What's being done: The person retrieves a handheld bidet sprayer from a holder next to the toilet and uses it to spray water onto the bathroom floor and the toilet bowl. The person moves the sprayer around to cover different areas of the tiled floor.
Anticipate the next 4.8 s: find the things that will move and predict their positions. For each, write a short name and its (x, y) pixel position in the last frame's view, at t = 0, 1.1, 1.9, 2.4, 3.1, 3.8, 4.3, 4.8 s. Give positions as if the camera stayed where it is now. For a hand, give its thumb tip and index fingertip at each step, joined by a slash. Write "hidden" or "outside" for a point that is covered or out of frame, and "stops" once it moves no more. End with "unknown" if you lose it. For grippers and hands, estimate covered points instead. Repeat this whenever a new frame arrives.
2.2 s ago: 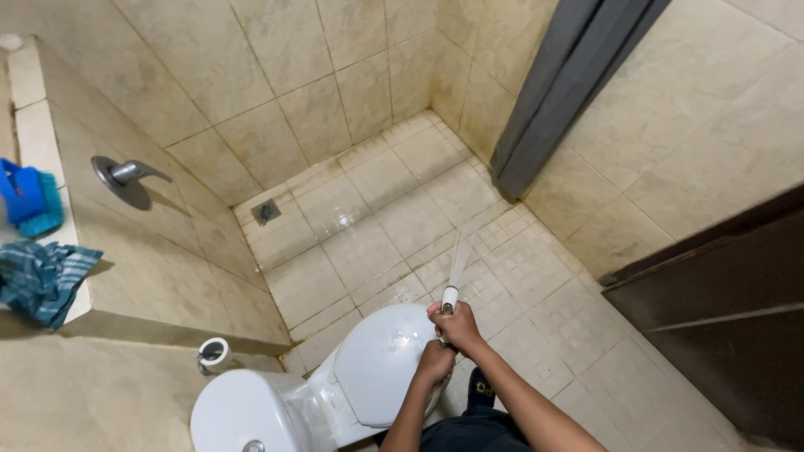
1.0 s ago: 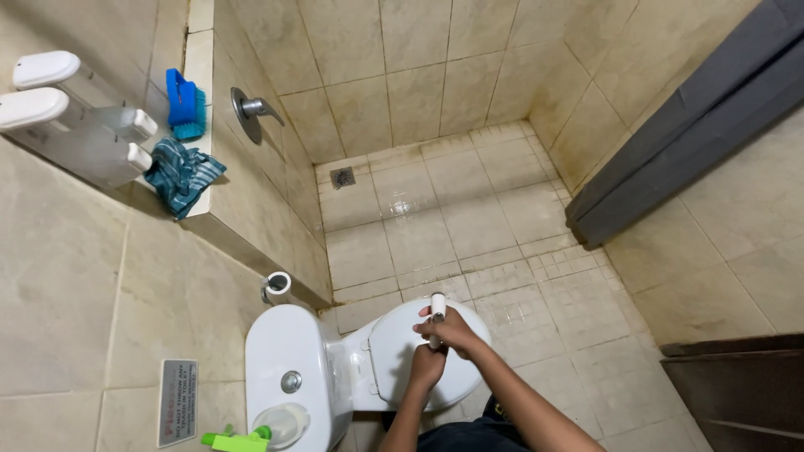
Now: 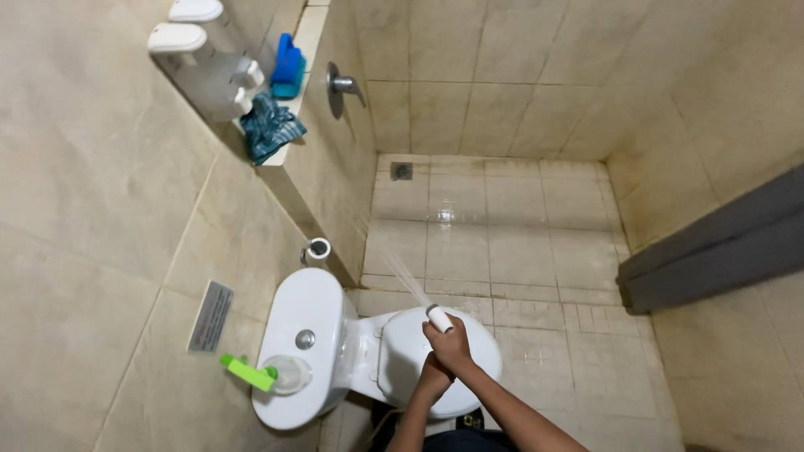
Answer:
white handheld bidet sprayer: (440, 320) (424, 333) (455, 332) (504, 365) (564, 441) outside outside outside
left hand: (459, 360)/(457, 365) (448, 386)/(446, 390) (458, 387)/(454, 397) (483, 415)/(478, 425) outside outside outside outside
right hand: (425, 324)/(433, 333) (413, 344)/(418, 351) (441, 337)/(442, 350) (490, 361)/(486, 374) (559, 431)/(552, 449) outside outside outside

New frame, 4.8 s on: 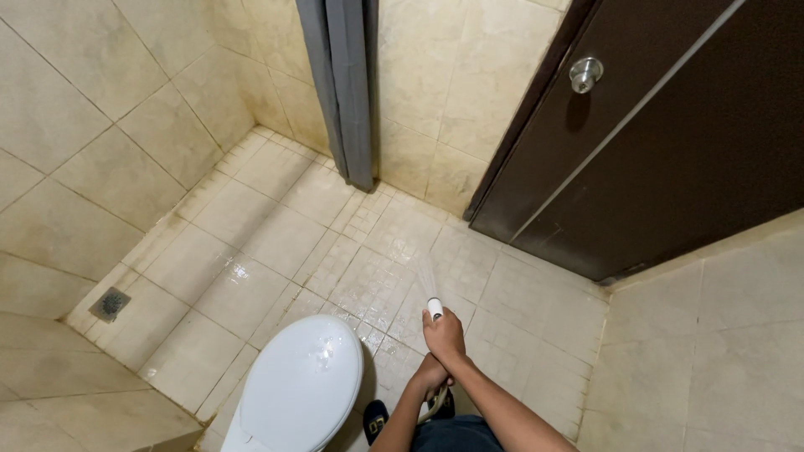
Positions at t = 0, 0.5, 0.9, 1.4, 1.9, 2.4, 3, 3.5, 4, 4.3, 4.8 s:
white handheld bidet sprayer: (435, 310) (429, 312) (429, 317) (422, 327) (405, 328) (386, 329) (400, 318) (398, 322) (400, 318) (410, 312) (406, 313)
left hand: (458, 357)/(456, 365) (453, 357)/(453, 364) (448, 369)/(449, 377) (447, 373)/(447, 384) (432, 372)/(434, 382) (414, 375)/(420, 378) (429, 359)/(431, 371) (426, 363)/(429, 371) (425, 366)/(429, 370) (428, 358)/(430, 371) (427, 355)/(431, 364)
right hand: (424, 311)/(434, 321) (417, 313)/(425, 324) (417, 321)/(424, 341) (413, 331)/(420, 347) (396, 333)/(404, 350) (376, 335)/(386, 353) (391, 322)/(401, 332) (388, 326)/(396, 337) (390, 324)/(399, 337) (397, 316)/(406, 327) (394, 315)/(403, 326)

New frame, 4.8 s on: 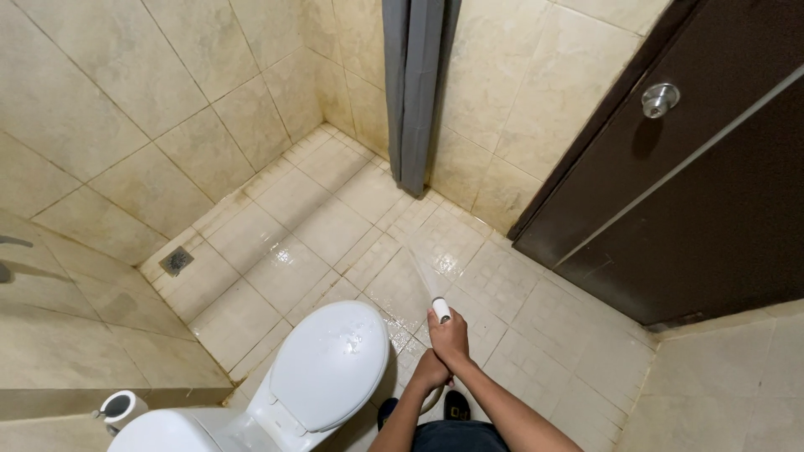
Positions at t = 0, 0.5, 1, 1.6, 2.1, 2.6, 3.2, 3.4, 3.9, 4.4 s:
white handheld bidet sprayer: (441, 310) (429, 312) (425, 314) (428, 314) (424, 319) stops
left hand: (455, 356)/(457, 365) (445, 357)/(447, 365) (441, 358)/(443, 365) (442, 359)/(443, 370) (433, 363)/(431, 377) (433, 363)/(434, 371) (439, 366)/(441, 371) stops
right hand: (430, 309)/(436, 321) (417, 311)/(423, 324) (411, 313)/(418, 327) (414, 315)/(421, 329) (408, 319)/(412, 333) (403, 317)/(409, 330) (409, 319)/(415, 333) stops

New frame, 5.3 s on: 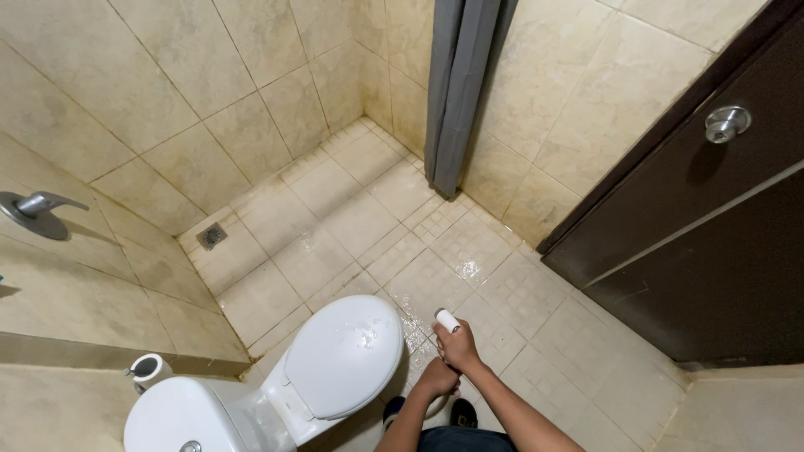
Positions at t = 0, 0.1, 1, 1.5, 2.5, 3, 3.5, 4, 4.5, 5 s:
white handheld bidet sprayer: (448, 321) (451, 321) (455, 320) (452, 320) (453, 319) (449, 316) (458, 312) (465, 304) (440, 290) (407, 259)
left hand: (463, 366)/(459, 378) (459, 367)/(456, 379) (459, 373)/(462, 375) (461, 373)/(463, 375) (464, 369)/(464, 373) (462, 365)/(463, 369) (471, 362)/(472, 364) (479, 350)/(481, 356) (465, 325)/(467, 328) (430, 300)/(431, 308)
right hand: (434, 324)/(440, 336) (436, 321)/(441, 333) (440, 318)/(444, 331) (437, 319)/(442, 331) (437, 318)/(444, 331) (434, 316)/(441, 328) (445, 311)/(451, 322) (452, 304)/(461, 315) (429, 285)/(434, 293) (391, 259)/(399, 269)

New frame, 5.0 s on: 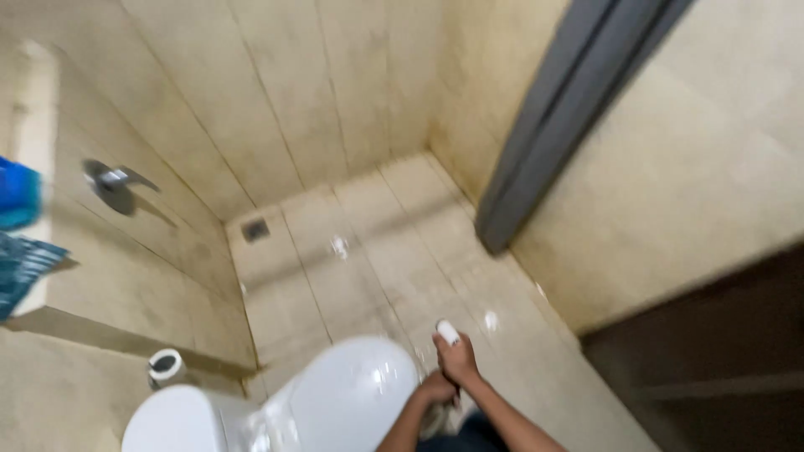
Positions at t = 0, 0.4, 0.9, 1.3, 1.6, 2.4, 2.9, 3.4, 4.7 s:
white handheld bidet sprayer: (448, 333) (431, 304) (443, 307) (454, 316) (439, 319) (402, 311) (398, 299) (390, 291) (400, 290)
left hand: (461, 381)/(460, 390) (454, 345)/(454, 357) (467, 345)/(470, 352) (476, 350)/(479, 356) (462, 354)/(467, 366) (433, 347)/(435, 351) (425, 336)/(427, 343) (422, 325)/(426, 330) (428, 323)/(433, 331)
right hand: (434, 333)/(440, 345) (419, 310)/(426, 318) (431, 311)/(440, 320) (443, 322)/(452, 331) (429, 326)/(437, 336) (391, 316)/(399, 325) (385, 305)/(395, 315) (380, 295)/(391, 305) (389, 294)/(400, 305)

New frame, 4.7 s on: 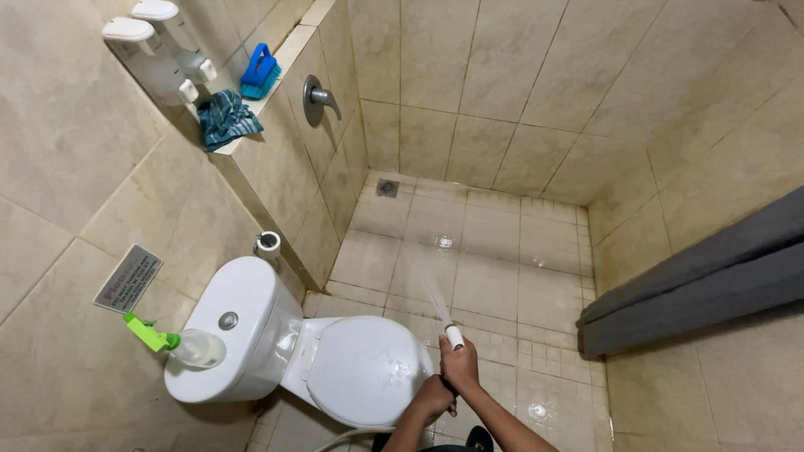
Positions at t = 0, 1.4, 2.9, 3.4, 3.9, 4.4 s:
white handheld bidet sprayer: (455, 338) (441, 349) (420, 423) (364, 450) (266, 420) (201, 419)
left hand: (458, 386)/(458, 397) (445, 395)/(443, 407) outside/(405, 450) outside/(358, 443) (271, 439)/(274, 415) (224, 434)/(220, 418)
right hand: (441, 335)/(444, 352) (427, 350)/(429, 362) (397, 425)/(402, 428) outside (235, 444)/(238, 426) (163, 442)/(172, 418)

